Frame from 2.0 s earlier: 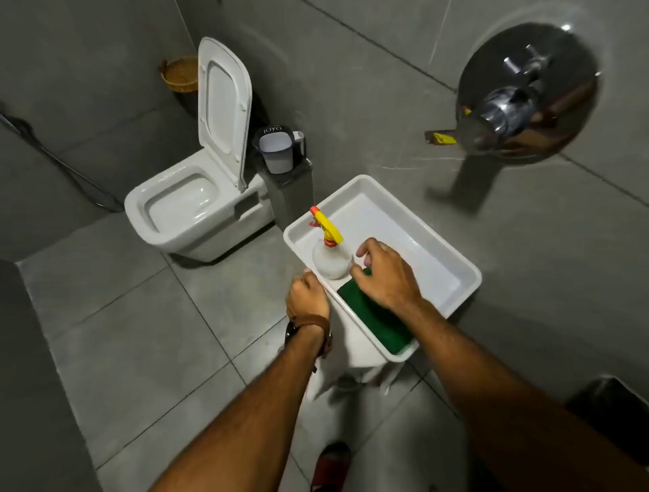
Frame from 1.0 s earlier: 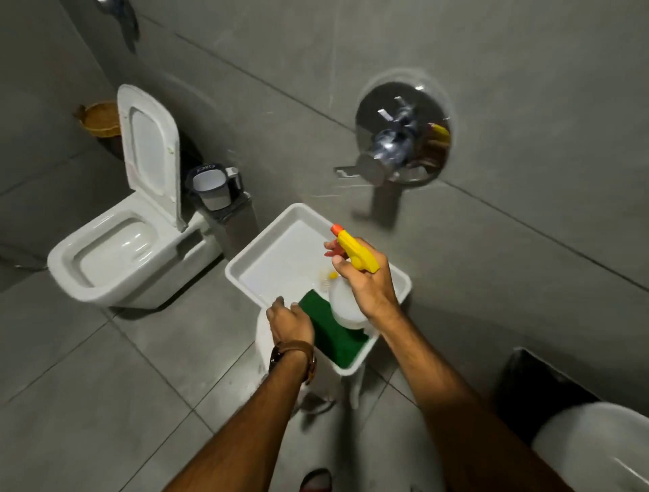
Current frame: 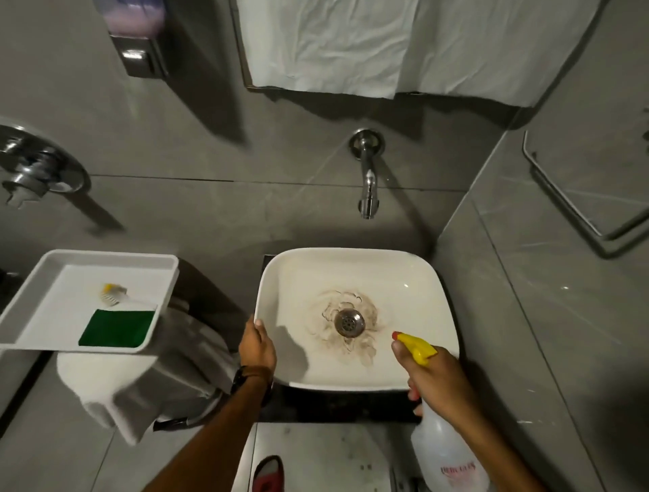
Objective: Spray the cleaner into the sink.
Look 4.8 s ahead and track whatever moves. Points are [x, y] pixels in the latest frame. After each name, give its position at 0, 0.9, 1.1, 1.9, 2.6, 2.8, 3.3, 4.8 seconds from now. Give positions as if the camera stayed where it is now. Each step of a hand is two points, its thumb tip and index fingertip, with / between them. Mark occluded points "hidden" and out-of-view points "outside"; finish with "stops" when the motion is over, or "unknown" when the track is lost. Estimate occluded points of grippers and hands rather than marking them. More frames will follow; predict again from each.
spray bottle with yellow trigger head: [439, 426] [441, 393] [460, 448] [429, 463] [442, 379] [417, 376] [351, 356] [235, 385]
left hand: [258, 320]/[259, 317] [256, 320]/[257, 318] [255, 320]/[255, 318] [255, 318]/[257, 319] [255, 319]/[257, 319] [255, 318]/[257, 319] [255, 318]/[258, 318] [72, 352]/[79, 344]
right hand: [397, 339]/[392, 340] [412, 312]/[414, 335] [417, 356]/[420, 374] [383, 363]/[395, 393] [408, 305]/[413, 322] [383, 301]/[391, 323] [322, 284]/[331, 302] [159, 335]/[156, 326]

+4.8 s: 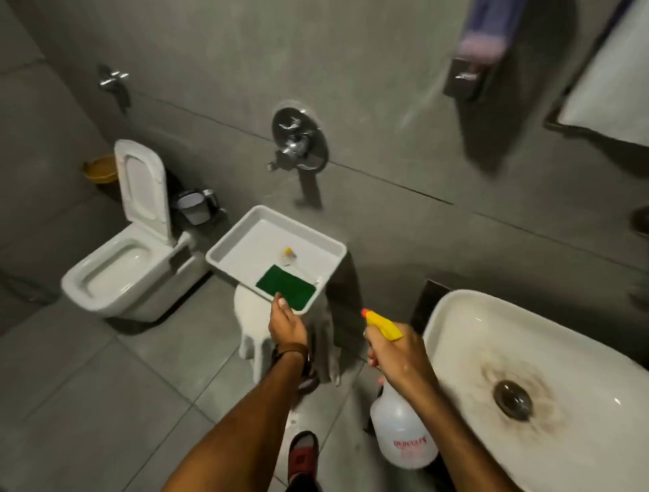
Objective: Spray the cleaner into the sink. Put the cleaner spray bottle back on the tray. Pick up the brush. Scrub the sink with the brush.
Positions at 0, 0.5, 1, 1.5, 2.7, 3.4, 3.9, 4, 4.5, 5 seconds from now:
spray bottle with yellow trigger head: [399, 404] [274, 271] [247, 260] [251, 265] stops
white and yellow scrub brush: [293, 263] [293, 263] [293, 263] [292, 263] [435, 305] [492, 378] [548, 398] [577, 445] [518, 422] [586, 446]
left hand: [281, 301]/[281, 295] [230, 272]/[233, 267] [239, 273]/[233, 274] [241, 275]/[234, 276] [383, 303]/[375, 291] [431, 349]/[426, 339] [436, 348]/[429, 338] stops
right hand: [369, 329]/[362, 317] [244, 237]/[242, 237] [223, 233]/[223, 226] [295, 265]/[302, 267] [453, 323]/[452, 329] [515, 406]/[501, 399] [564, 416]/[553, 412] [587, 469]/[572, 465] [539, 455]/[525, 448] [595, 470]/[582, 463]

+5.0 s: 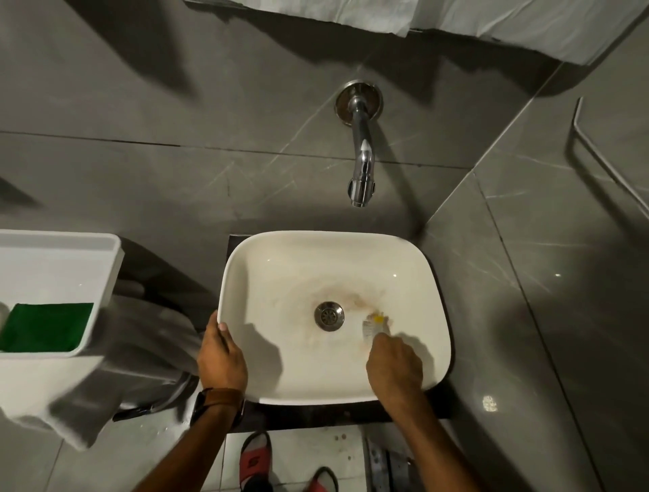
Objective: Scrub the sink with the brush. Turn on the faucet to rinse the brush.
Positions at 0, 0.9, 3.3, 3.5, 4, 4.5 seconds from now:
white and yellow scrub brush: [378, 330] [341, 276] [387, 338] [265, 351] [361, 312] [363, 270]
left hand: [223, 322]/[220, 311] [223, 322]/[219, 311] [221, 321]/[219, 312] [235, 313]/[228, 299] [351, 185]/[353, 176] [375, 178]/[367, 189]
right hand: [384, 348]/[378, 345] [341, 296]/[341, 298] [387, 340]/[386, 337] [278, 366]/[279, 367] [367, 321]/[376, 342] [379, 279]/[379, 304]

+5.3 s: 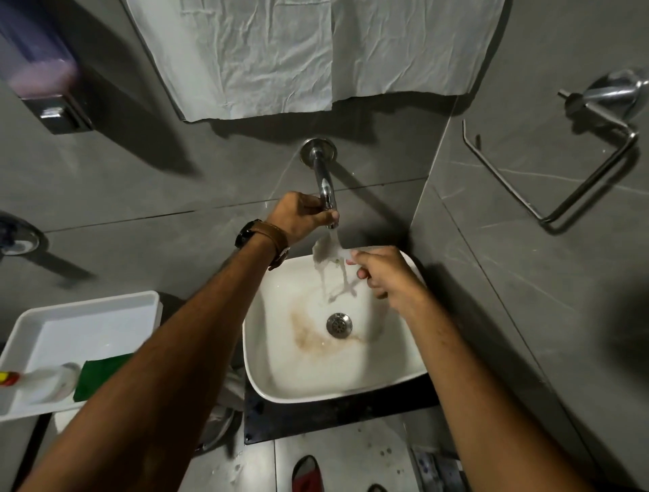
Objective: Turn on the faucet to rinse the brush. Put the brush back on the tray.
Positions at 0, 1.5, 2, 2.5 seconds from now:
white and yellow scrub brush: [338, 254] [353, 318] [340, 323] [141, 333]
left hand: [338, 215]/[334, 214] [351, 209]/[324, 211] [291, 250]/[293, 269] [65, 366]/[85, 359]
right hand: [353, 254]/[347, 266] [367, 323]/[366, 321] [352, 327]/[351, 331] [159, 327]/[160, 327]

